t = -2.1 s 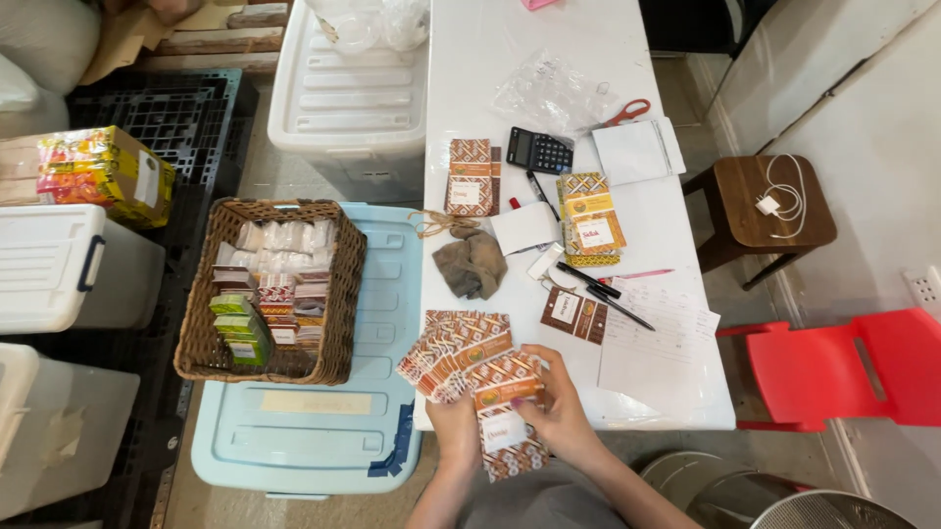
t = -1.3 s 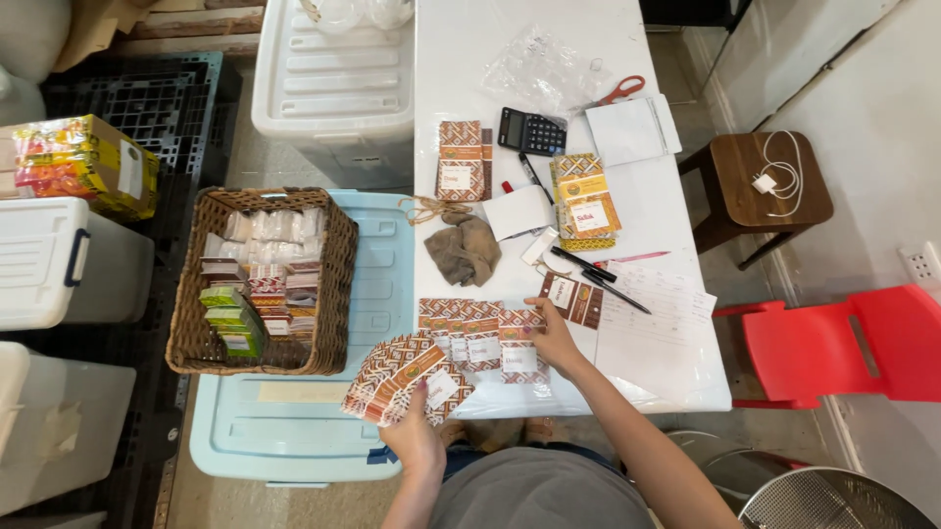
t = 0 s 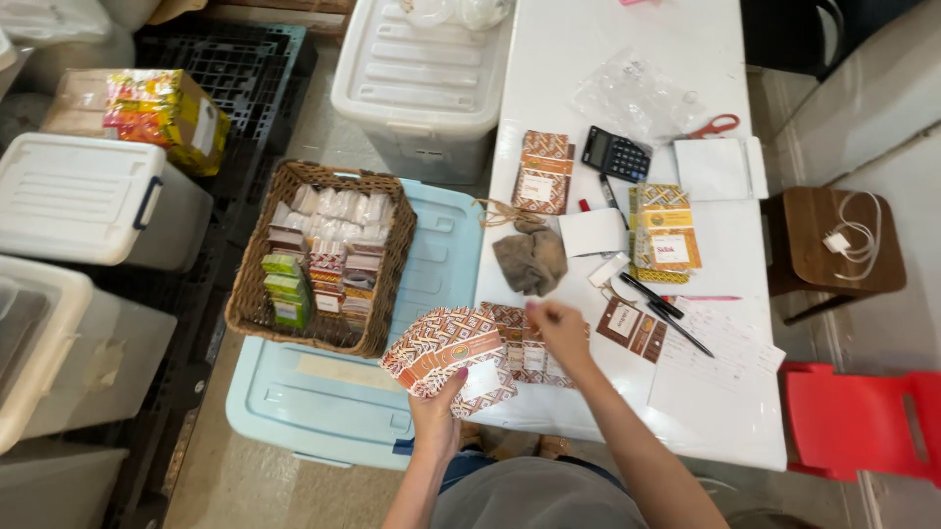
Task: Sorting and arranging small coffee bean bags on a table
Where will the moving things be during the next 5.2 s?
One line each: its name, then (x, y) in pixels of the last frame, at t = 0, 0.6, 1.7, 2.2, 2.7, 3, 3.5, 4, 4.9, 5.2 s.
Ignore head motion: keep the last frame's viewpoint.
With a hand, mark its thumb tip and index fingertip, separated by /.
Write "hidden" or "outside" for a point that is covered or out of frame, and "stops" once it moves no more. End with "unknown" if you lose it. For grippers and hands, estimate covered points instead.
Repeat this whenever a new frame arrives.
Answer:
fanned bunch of brown patterned bags: (450, 357) (495, 370) (514, 345) (523, 331) (481, 352) (463, 360) (477, 358) (478, 357) (464, 359) (476, 361)
small stack of brown patterned bags: hidden hidden hidden hidden hidden hidden hidden hidden (569, 353) (547, 388)
dark brown labeled packet: (632, 329) (628, 323) (615, 297) (618, 289) (631, 295) stops
black marker: (651, 295) (651, 295) (645, 269) stops
black pen: (681, 329) (681, 329) (681, 294) (688, 283) stops
handwritten paper sheet: (713, 370) (713, 370) (720, 312) (727, 302) (708, 316) stops
left hand: (464, 373)/(444, 352) (508, 387)/(485, 358) (531, 359)/(501, 337) (541, 347)/(516, 325) (496, 363)/(472, 343) (479, 372)/(453, 353) (493, 374)/(471, 347) (495, 378)/(472, 347) (483, 377)/(459, 347) (502, 382)/(480, 354)
right hand: (527, 304)/(526, 323) (611, 361)/(607, 344) (612, 289)/(615, 274) (615, 279)/(617, 266) (523, 288)/(540, 271) (527, 280)/(539, 264) (524, 349)/(527, 356) (526, 353)/(538, 366) (579, 349)/(603, 292) (523, 365)/(537, 373)

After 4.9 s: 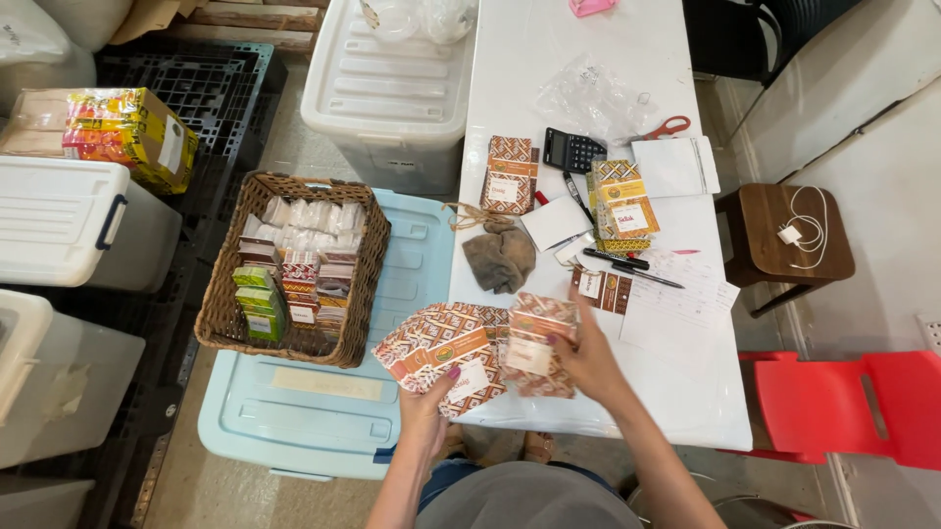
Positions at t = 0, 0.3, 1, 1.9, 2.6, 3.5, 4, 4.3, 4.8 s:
small stack of brown patterned bags: (541, 345) (524, 379) (513, 368) (513, 366) (516, 367) (560, 337) (519, 357) (562, 337) (522, 356)
left hand: (458, 374)/(435, 346) (477, 377)/(455, 351) (476, 377)/(450, 348) (463, 373)/(440, 347) (470, 371)/(444, 343) (460, 372)/(436, 346) (485, 370)/(458, 337) (460, 366)/(437, 339) (489, 368)/(464, 338)
right hand: (551, 341)/(571, 285) (496, 359)/(510, 366) (508, 352)/(505, 355) (525, 356)/(511, 360) (523, 351)/(533, 366) (563, 327)/(561, 279) (518, 346)/(507, 337) (561, 334)/(575, 271) (519, 349)/(511, 335)

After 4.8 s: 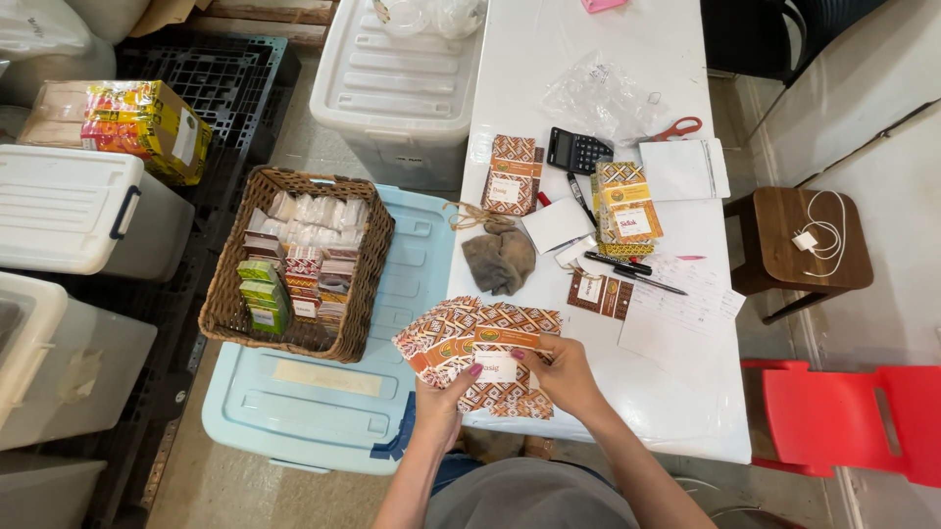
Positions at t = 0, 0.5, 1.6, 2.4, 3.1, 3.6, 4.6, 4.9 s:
fanned bunch of brown patterned bags: (441, 350) (433, 346) (431, 385) (402, 376) (443, 353) (460, 355) (454, 356) (469, 359)
small stack of brown patterned bags: (509, 363) (535, 383) (565, 365) (550, 350) (550, 350) hidden hidden hidden
small stack of brown patterned bags: hidden hidden hidden hidden hidden (539, 349) (557, 349) (541, 367)
left hand: (482, 371)/(458, 340) (456, 359)/(431, 340) (447, 388)/(417, 380) (415, 382)/(391, 369) (458, 371)/(442, 344) (471, 374)/(456, 342) (472, 379)/(454, 347) (500, 387)/(479, 357)
right hand: (513, 352)/(506, 338) (537, 377)/(558, 308) (562, 354)/(566, 321) (498, 285)/(521, 271) (485, 342)/(486, 343) (549, 353)/(538, 329) (575, 343)/(588, 290) (513, 362)/(530, 363)

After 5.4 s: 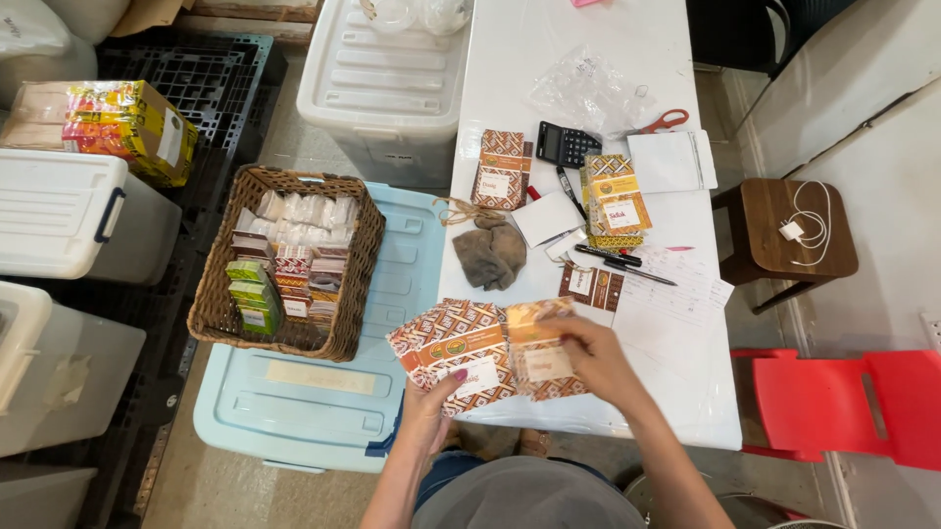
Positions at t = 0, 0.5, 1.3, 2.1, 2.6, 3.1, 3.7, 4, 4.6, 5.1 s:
fanned bunch of brown patterned bags: (453, 353) (446, 352) (446, 354) (453, 355) (439, 351) (443, 352) (462, 353) (444, 355) (468, 364) (482, 378)
small stack of brown patterned bags: (545, 348) (536, 345) (534, 357) (539, 350) (523, 352) (512, 363) (528, 380) (510, 370) (532, 427) (547, 437)
left hand: (466, 375)/(448, 341) (459, 371)/(441, 341) (464, 377)/(446, 346) (464, 376)/(447, 346) (463, 371)/(444, 340) (477, 374)/(462, 344) (477, 374)/(459, 344) (480, 374)/(462, 342) (500, 385)/(488, 367) (514, 397)/(495, 382)
right hand: (567, 344)/(538, 327) (550, 339)/(537, 332) (544, 347)/(521, 324) (554, 348)/(521, 323) (538, 348)/(545, 305) (518, 349)/(510, 336) (520, 345)/(507, 340) (521, 351)/(514, 348) (539, 413)/(548, 373) (556, 422)/(541, 389)

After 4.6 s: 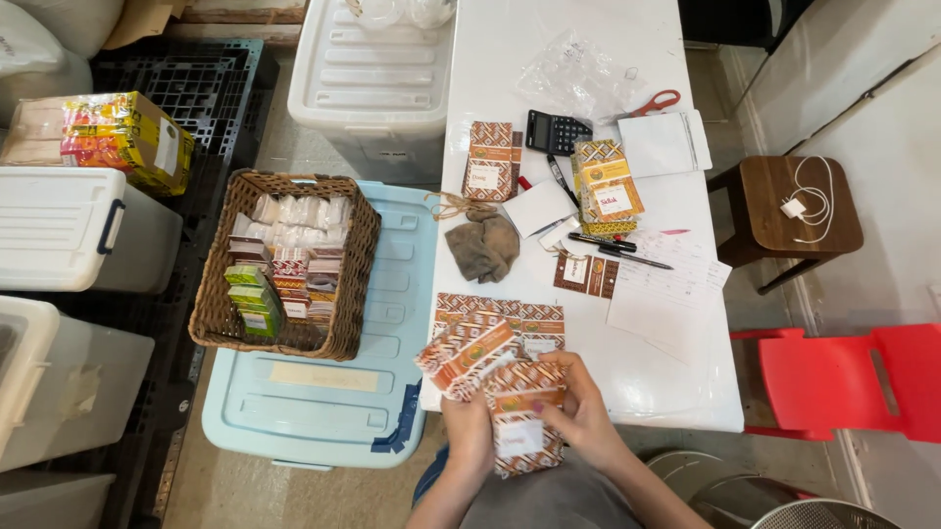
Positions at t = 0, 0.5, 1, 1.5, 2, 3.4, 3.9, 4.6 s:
fanned bunch of brown patterned bags: (463, 357) (478, 371) (435, 380) (404, 382) (387, 382) (438, 325) (436, 336) (450, 341)
small stack of brown patterned bags: (525, 417) (543, 427) (565, 341) (560, 338) (560, 338) hidden hidden hidden
small stack of brown patterned bags: hidden hidden hidden hidden hidden (521, 317) (518, 328) (526, 350)
left hand: (495, 377)/(483, 360) (510, 388)/(492, 374) (454, 384)/(427, 374) (421, 384)/(396, 377) (404, 384)/(380, 378) (444, 347)/(439, 318) (447, 357)/(438, 328) (460, 361)/(446, 331)
right hand: (532, 403)/(540, 363) (552, 411)/(537, 379) (561, 327)/(559, 300) (531, 293)/(533, 279) (509, 252)/(503, 247) (533, 315)/(510, 298) (537, 323)/(511, 303) (513, 332)/(504, 328)

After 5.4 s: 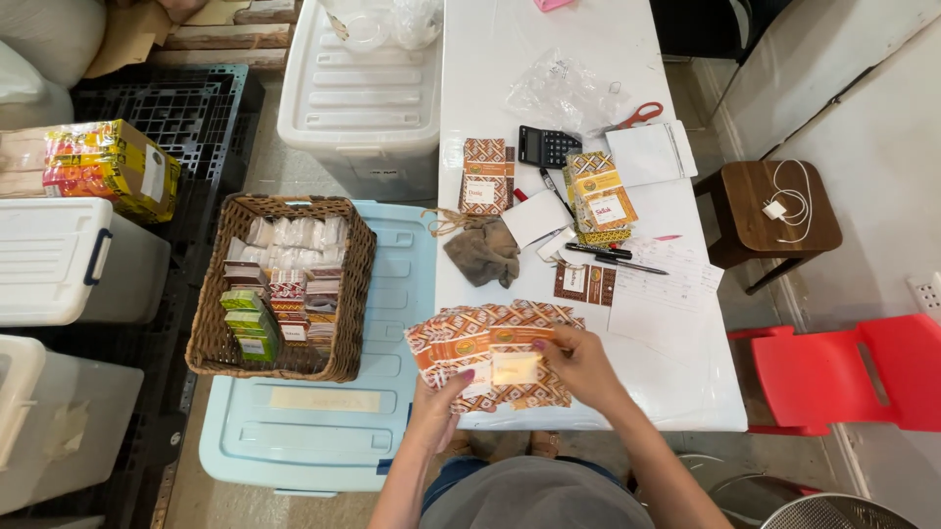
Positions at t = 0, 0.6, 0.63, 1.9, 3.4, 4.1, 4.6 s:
fanned bunch of brown patterned bags: (453, 357) (453, 360) (453, 360) (462, 350) (415, 412) (400, 361) (416, 358)
left hand: (473, 374)/(459, 348) (484, 375)/(468, 347) (481, 374)/(466, 346) (483, 368)/(463, 343) (427, 416)/(403, 405) (412, 370)/(398, 345) (440, 379)/(442, 349)
right hand: (537, 344)/(540, 360) (527, 349)/(526, 361) (533, 347)/(528, 355) (521, 336)/(521, 354) (499, 274)/(494, 275) (461, 304)/(474, 321) (473, 333)/(462, 336)

